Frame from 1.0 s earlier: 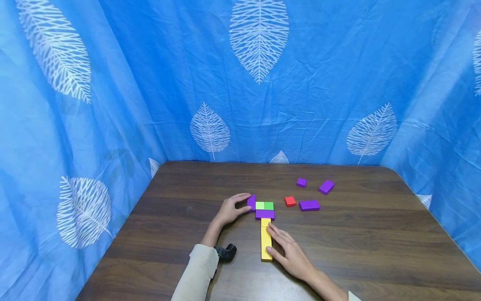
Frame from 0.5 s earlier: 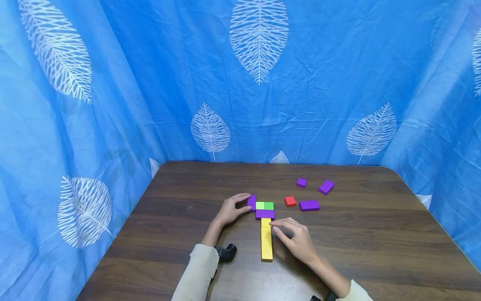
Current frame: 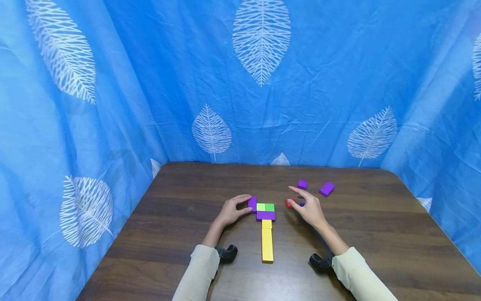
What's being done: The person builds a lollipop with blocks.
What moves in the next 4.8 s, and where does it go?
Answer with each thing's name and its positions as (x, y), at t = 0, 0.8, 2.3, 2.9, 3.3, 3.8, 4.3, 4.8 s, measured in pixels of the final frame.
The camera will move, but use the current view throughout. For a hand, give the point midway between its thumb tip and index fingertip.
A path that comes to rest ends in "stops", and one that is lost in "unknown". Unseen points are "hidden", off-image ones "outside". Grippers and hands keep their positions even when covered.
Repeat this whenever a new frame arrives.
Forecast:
red square block: (289, 203) (290, 202) (267, 196) (264, 199) stops
right hand: (291, 196) (292, 202) (268, 196) (265, 198) (264, 199) (263, 200) (265, 199) (288, 184)

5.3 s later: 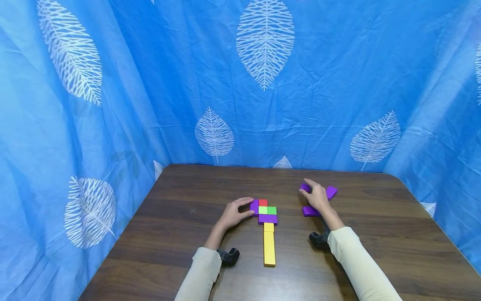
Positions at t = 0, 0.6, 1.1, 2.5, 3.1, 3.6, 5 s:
small purple square block: (304, 187) (303, 189) (289, 193) (273, 203) stops
right hand: (305, 185) (306, 189) (292, 193) (275, 203) (274, 204) (273, 204) (312, 207)

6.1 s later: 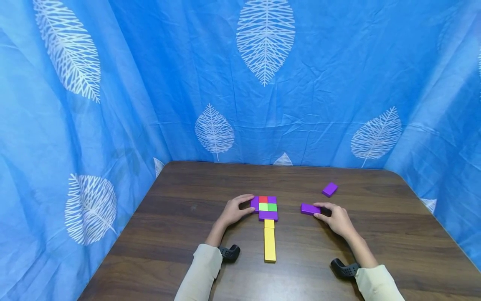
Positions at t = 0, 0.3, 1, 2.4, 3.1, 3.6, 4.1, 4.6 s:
purple rectangular block: (310, 209) (305, 211) (292, 200) (269, 191) stops
right hand: (317, 210) (312, 211) (298, 201) (274, 191) stops

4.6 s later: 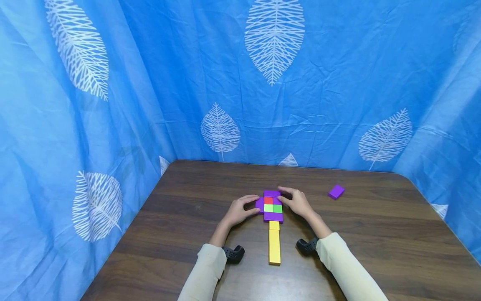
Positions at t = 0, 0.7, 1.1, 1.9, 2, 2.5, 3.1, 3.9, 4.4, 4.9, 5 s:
purple rectangular block: (337, 191) (337, 191) (337, 191) (337, 191) (337, 191) (335, 195) (330, 193) (304, 187) (291, 201) (289, 206) (288, 206)
right hand: (280, 193) (313, 186) (336, 184) (341, 192) (341, 192) (339, 195) (334, 194) (307, 190) (293, 203) (290, 207) (290, 207)

